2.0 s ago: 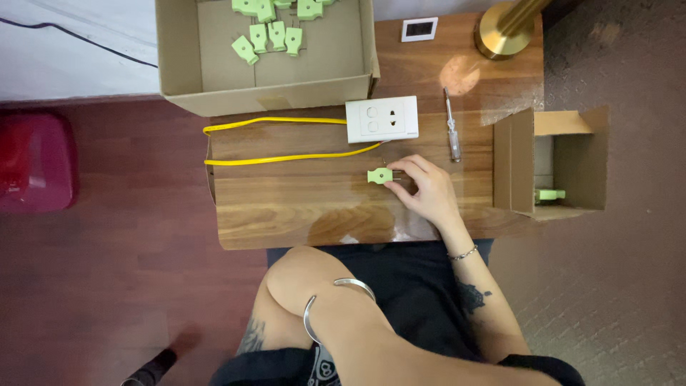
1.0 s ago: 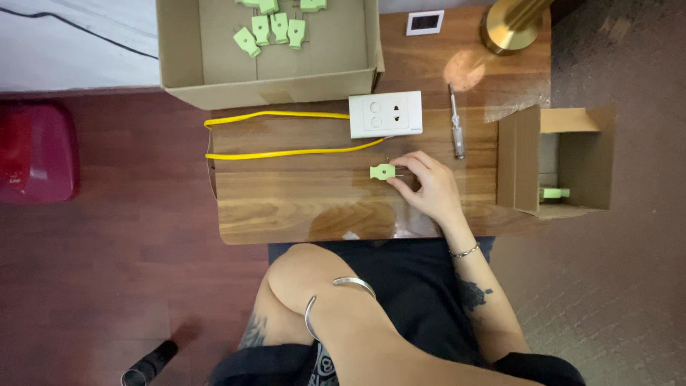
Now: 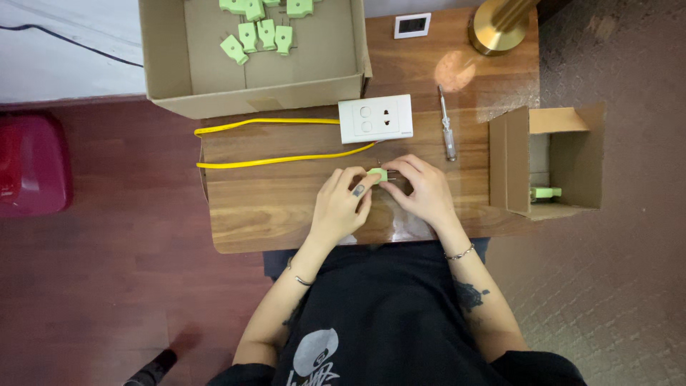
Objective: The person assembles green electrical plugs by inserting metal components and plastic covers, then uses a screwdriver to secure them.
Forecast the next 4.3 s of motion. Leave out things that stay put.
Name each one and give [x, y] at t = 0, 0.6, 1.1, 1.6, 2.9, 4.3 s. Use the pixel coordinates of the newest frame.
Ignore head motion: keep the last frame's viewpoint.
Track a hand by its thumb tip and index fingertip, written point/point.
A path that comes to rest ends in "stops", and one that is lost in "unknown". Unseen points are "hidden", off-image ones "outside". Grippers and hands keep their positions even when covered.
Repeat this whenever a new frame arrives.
green electrical plug: [377, 175] [377, 176] [379, 176] [383, 172] [371, 158] [374, 162]
left hand: [367, 190]/[376, 178] [364, 187]/[375, 175] [362, 186]/[376, 178] [376, 179]/[380, 169] [371, 169]/[369, 158] [374, 173]/[375, 160]
right hand: [384, 184]/[383, 169] [384, 184]/[384, 169] [384, 186]/[382, 168] [397, 172]/[390, 161] [388, 160]/[389, 161] [378, 163]/[387, 164]

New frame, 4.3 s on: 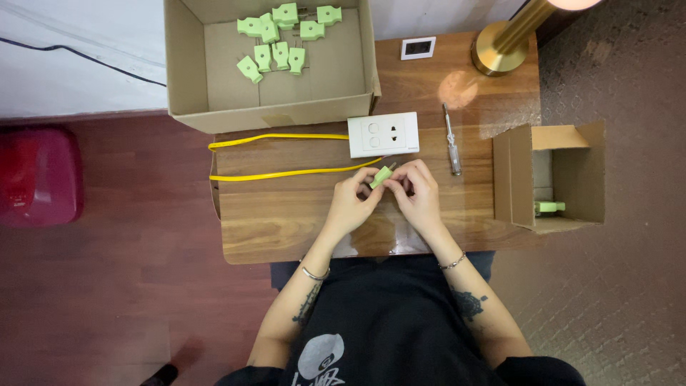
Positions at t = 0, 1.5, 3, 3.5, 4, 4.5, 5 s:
clear-handled screwdriver: [451, 142] [451, 142] [414, 197] [412, 198] stops
right hand: [384, 178]/[393, 179] [442, 163]/[445, 155] [420, 209]/[423, 203] [416, 206]/[418, 202] [413, 210]/[418, 202] [411, 206]/[416, 194] [411, 211]/[413, 197]

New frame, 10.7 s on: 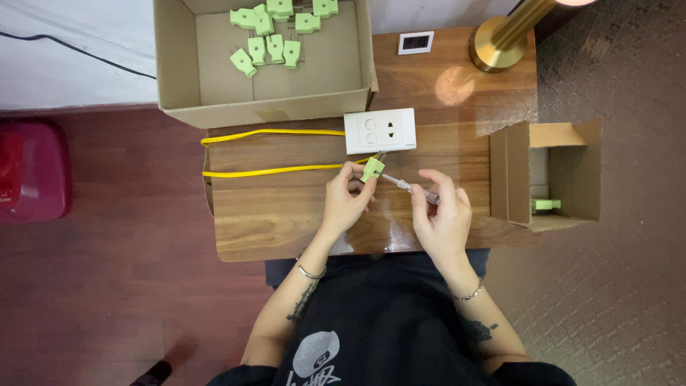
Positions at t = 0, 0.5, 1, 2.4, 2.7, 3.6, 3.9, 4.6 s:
right hand: [414, 188]/[418, 175] [418, 194]/[427, 176] [409, 189]/[410, 183] [408, 206]/[409, 200] [406, 198]/[414, 198] [411, 200]/[419, 198] [411, 199]/[419, 197] [409, 198]/[416, 193]

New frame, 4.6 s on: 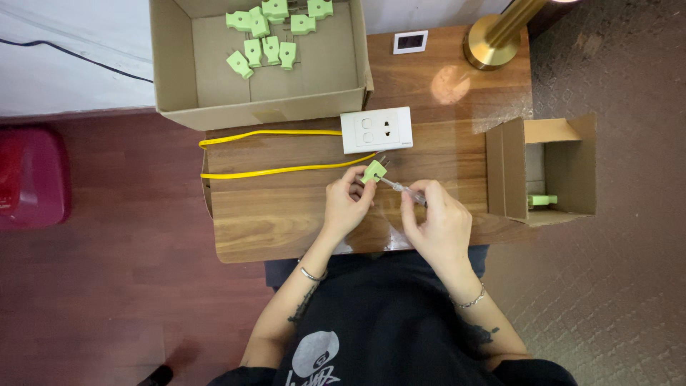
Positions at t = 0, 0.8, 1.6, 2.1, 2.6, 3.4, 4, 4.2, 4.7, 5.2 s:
green electrical plug: [374, 172] [372, 171] [375, 173] [373, 173] [372, 174] [372, 174] [371, 173] [372, 175] [408, 187] [575, 188]
clear-handled screwdriver: [403, 190] [399, 188] [402, 191] [400, 190] [398, 190] [438, 176] [436, 147] [433, 148] stops
left hand: [372, 183]/[372, 171] [369, 181]/[369, 170] [372, 183]/[373, 171] [370, 183]/[371, 171] [368, 183]/[372, 172] [370, 181]/[372, 174] [372, 184]/[370, 173] [373, 184]/[370, 174] [404, 192]/[402, 183] [565, 195]/[586, 171]
right hand: [406, 196]/[412, 191] [402, 191]/[412, 195] [406, 199]/[410, 197] [401, 197]/[406, 194] [397, 193]/[407, 193] [445, 181]/[449, 177] [435, 158]/[445, 158] [432, 161]/[441, 159] [435, 159]/[443, 155] [449, 158]/[452, 153]

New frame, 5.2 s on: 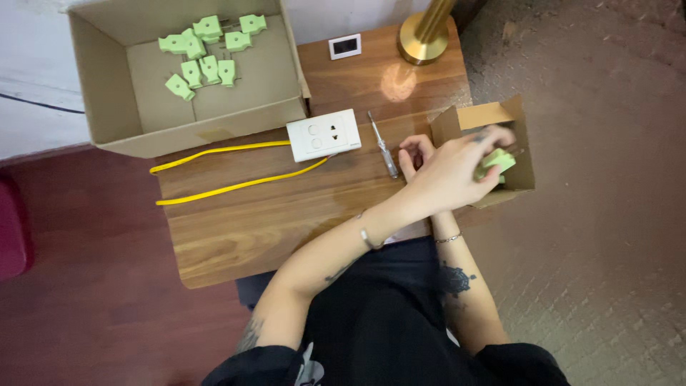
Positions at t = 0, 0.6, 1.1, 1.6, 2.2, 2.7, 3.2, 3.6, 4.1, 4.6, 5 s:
green electrical plug: [499, 162] hidden hidden [473, 178] stops
green electrical plug: [180, 87] [180, 87] [180, 87] [180, 87] [183, 98] [168, 94] [263, 140] [315, 192] [333, 186] stops
left hand: [495, 170]/[508, 145] [487, 187]/[491, 178] [501, 163]/[504, 164] [339, 93]/[326, 104] [180, 78]/[156, 77] [166, 72]/[147, 73] [250, 131]/[263, 117] [324, 203]/[319, 173] [339, 193]/[332, 177] stops

